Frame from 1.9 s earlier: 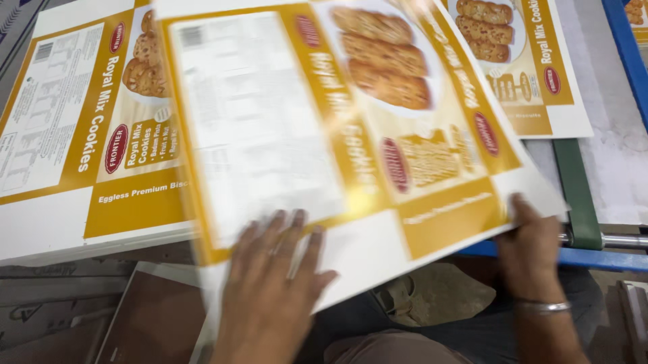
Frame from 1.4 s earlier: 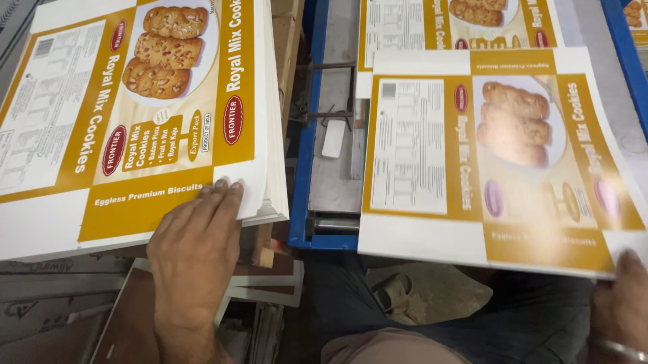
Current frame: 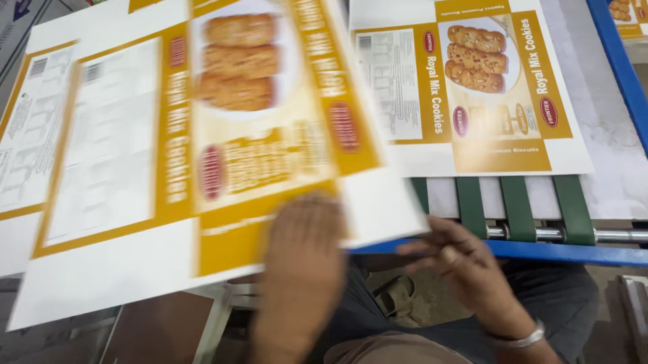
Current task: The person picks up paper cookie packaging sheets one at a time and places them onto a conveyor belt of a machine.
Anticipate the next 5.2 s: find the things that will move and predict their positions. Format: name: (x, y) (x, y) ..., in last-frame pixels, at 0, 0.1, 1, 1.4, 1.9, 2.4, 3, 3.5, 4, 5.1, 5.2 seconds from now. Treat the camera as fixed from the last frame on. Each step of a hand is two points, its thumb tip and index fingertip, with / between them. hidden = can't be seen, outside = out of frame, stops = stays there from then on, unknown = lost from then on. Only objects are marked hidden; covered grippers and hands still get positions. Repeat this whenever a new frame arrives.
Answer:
printed cookie packaging sheet: (208, 136) (254, 135) (476, 176) (471, 156) (448, 7) (448, 7) (448, 7) (448, 7) (448, 7) hidden hidden
printed cookie packaging sheet: (40, 121) (40, 121) (133, 102) (139, 105) (122, 110) (243, 121) (464, 131) (473, 171) (467, 127) (448, 14) (448, 14)
printed cookie packaging sheet: hidden hidden hidden hidden hidden (63, 115) (63, 115) (127, 98) (137, 101) (408, 121) (434, 122)
left hand: (332, 242)/(328, 202) (394, 269)/(390, 224) (234, 218)/(233, 191) (236, 221)/(234, 197) (213, 231)/(211, 194) (387, 258)/(384, 213) (234, 206)/(231, 182) (235, 214)/(231, 188) (241, 225)/(235, 195) (262, 236)/(239, 198) (233, 212)/(229, 183)
right hand: (447, 250)/(425, 223) (429, 246)/(412, 219) (619, 289)/(601, 282) (612, 254)/(607, 242) (523, 233)/(509, 225) (426, 242)/(405, 210) (590, 214)/(604, 200) (619, 287)/(603, 284) (553, 223)/(547, 215) (553, 197)/(566, 174) (575, 204)/(583, 185)

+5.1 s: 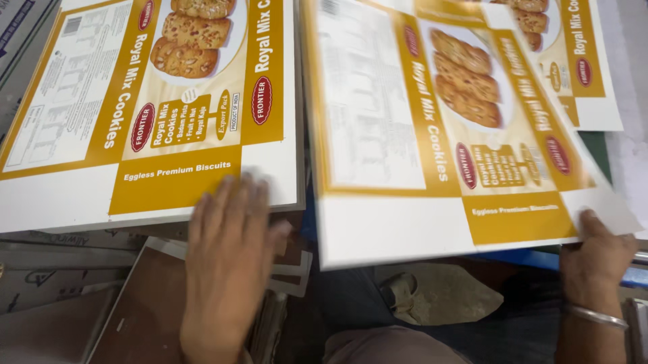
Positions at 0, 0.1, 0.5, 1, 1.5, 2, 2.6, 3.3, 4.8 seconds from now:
printed cookie packaging sheet: (446, 116) (472, 119) (501, 172) (505, 142) (519, 76) (519, 76) (519, 76) (519, 76) hidden
printed cookie packaging sheet: (152, 86) (152, 86) (158, 71) (162, 74) (147, 75) (316, 107) (506, 143) (494, 141) outside
printed cookie packaging sheet: hidden hidden hidden hidden hidden (107, 90) (107, 90) (160, 86) (496, 127)
left hand: (282, 225)/(261, 184) (253, 198)/(251, 167) (253, 203)/(251, 174) (258, 205)/(249, 174) (145, 156)/(141, 144) (420, 281)/(410, 230) (251, 190)/(249, 167) (251, 195)/(249, 173) (252, 191)/(230, 153)
right hand: (586, 208)/(602, 185) (607, 217)/(618, 197) (623, 295)/(616, 285) (627, 243)/(628, 234) (523, 236)/(508, 225) (473, 210)/(469, 189) (616, 254)/(606, 246) (621, 239)/(630, 229) (625, 219)/(617, 203)

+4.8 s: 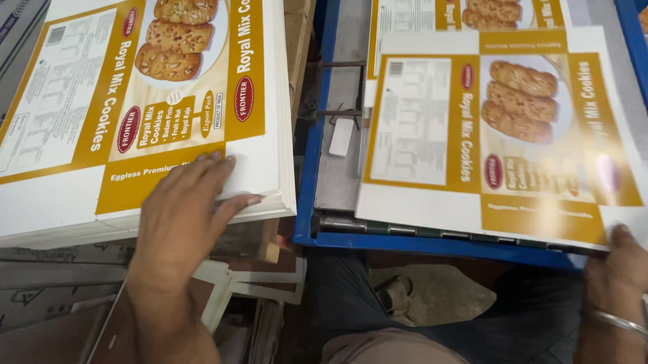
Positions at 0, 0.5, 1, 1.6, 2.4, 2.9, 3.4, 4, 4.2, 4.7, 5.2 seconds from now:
printed cookie packaging sheet: (491, 131) (486, 175) (484, 125) outside outside outside outside hidden hidden hidden hidden
printed cookie packaging sheet: (137, 89) (145, 89) (155, 101) (238, 115) (495, 134) (504, 148) (481, 90) stops
printed cookie packaging sheet: hidden hidden hidden (70, 82) (143, 82) (147, 79) (143, 91) (254, 126) (335, 133) (494, 158) (502, 170)
printed cookie packaging sheet: hidden hidden hidden hidden hidden hidden hidden (58, 116) (58, 116) (145, 96) (153, 104)
left hand: (249, 200)/(226, 161) (235, 195)/(231, 178) (237, 200)/(240, 184) (360, 237)/(359, 200) (255, 195)/(238, 162) (248, 194)/(239, 170) (241, 216)/(234, 176) (440, 286)/(423, 224) (368, 279)/(347, 227) (252, 203)/(245, 175) (249, 211)/(243, 185)
right hand: (620, 221)/(613, 205) (627, 302)/(614, 294) (584, 221)/(583, 212) (451, 264)/(428, 220) (616, 234)/(616, 225) (617, 269)/(622, 258) (546, 232)/(533, 222) (456, 228)/(444, 200) (513, 203)/(518, 180) (603, 262)/(606, 255) (596, 265)/(619, 251)

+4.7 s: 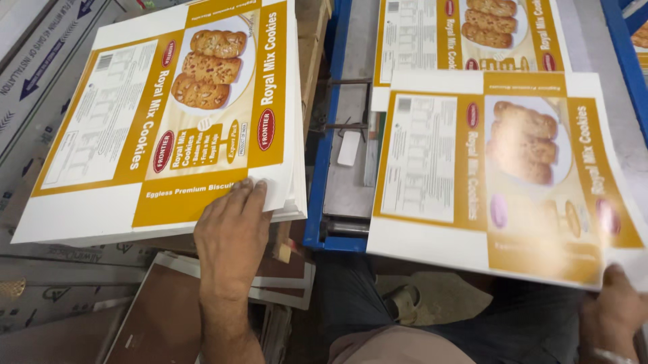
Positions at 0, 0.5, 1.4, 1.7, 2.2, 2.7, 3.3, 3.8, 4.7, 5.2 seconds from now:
printed cookie packaging sheet: (496, 167) (503, 176) outside outside outside outside outside outside hidden hidden
printed cookie packaging sheet: (172, 111) (179, 118) (185, 111) (163, 124) (258, 152) (484, 130) (511, 135) (494, 15) stops
printed cookie packaging sheet: hidden hidden hidden hidden (87, 150) (87, 150) (182, 118) (182, 131) (480, 127) (490, 161)
left hand: (267, 210)/(261, 184) (263, 217)/(258, 193) (258, 230)/(250, 194) (245, 239)/(237, 203) (369, 231)/(370, 198) (287, 225)/(272, 189) (262, 234)/(260, 206) (241, 234)/(240, 206) (275, 203)/(271, 176) (269, 215)/(268, 190)
right hand: (610, 270)/(614, 263) (603, 272)/(625, 258) (544, 250)/(538, 242) (537, 254)/(531, 245) (449, 245)/(429, 214) (602, 228)/(619, 213) (620, 209)/(642, 199) (542, 196)/(537, 193) (590, 204)/(611, 202) (612, 251)/(633, 240)

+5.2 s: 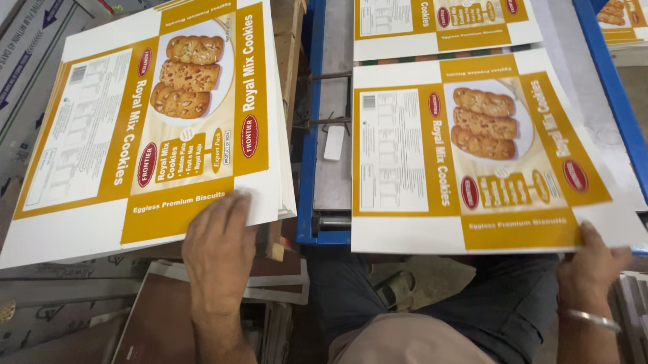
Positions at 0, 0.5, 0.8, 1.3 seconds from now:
printed cookie packaging sheet: (461, 150) (457, 97) stops
printed cookie packaging sheet: (152, 121) (156, 133) (157, 130) (326, 141)
left hand: (248, 222)/(245, 197) (248, 232)/(242, 204) (182, 217)/(181, 186) (359, 271)/(341, 228)
right hand: (586, 226)/(605, 214) (519, 199)/(514, 192) (474, 204)/(461, 197) (478, 187)/(472, 174)

